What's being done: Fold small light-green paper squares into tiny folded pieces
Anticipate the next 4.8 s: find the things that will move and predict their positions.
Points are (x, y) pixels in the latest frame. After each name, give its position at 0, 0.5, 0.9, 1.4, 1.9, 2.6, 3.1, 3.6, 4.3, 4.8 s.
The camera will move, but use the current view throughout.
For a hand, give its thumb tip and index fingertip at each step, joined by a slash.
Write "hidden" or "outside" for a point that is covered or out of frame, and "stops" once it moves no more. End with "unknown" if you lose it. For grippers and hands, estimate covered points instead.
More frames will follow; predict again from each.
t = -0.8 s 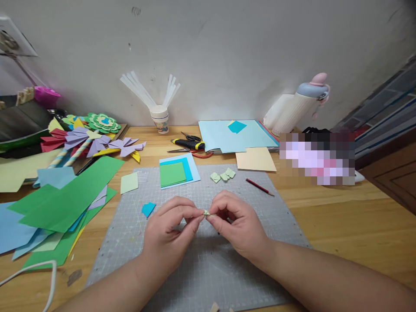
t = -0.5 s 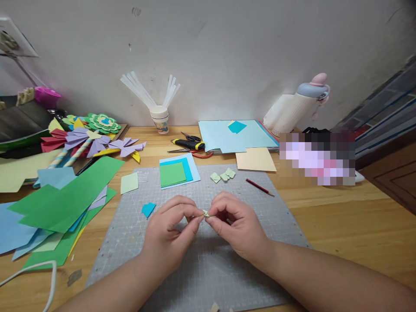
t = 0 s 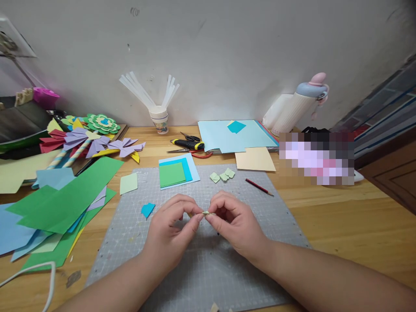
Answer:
small folded light-green paper: (205, 213) (205, 212) (205, 213) (205, 215) (204, 220) (208, 210) (190, 210) (185, 208) (199, 211) (201, 208)
left hand: (197, 215)/(201, 219) (198, 214)/(201, 216) (199, 214)/(203, 220) (198, 217)/(200, 221) (196, 221)/(197, 227) (202, 209)/(196, 222) (185, 209)/(187, 201) (182, 218)/(191, 202) (201, 214)/(199, 201) (206, 210)/(197, 214)
right hand: (207, 216)/(211, 217) (209, 214)/(212, 219) (208, 214)/(211, 215) (208, 215)/(211, 221) (207, 217)/(212, 222) (210, 216)/(212, 192) (213, 205)/(211, 201) (213, 205)/(211, 201) (205, 210)/(204, 204) (215, 198)/(212, 192)

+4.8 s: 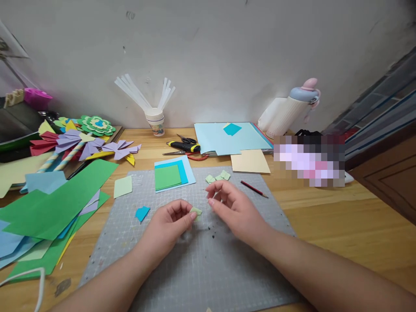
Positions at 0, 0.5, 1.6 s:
right hand: (211, 201)/(208, 195) (282, 149)/(278, 145) (325, 151)/(309, 149)

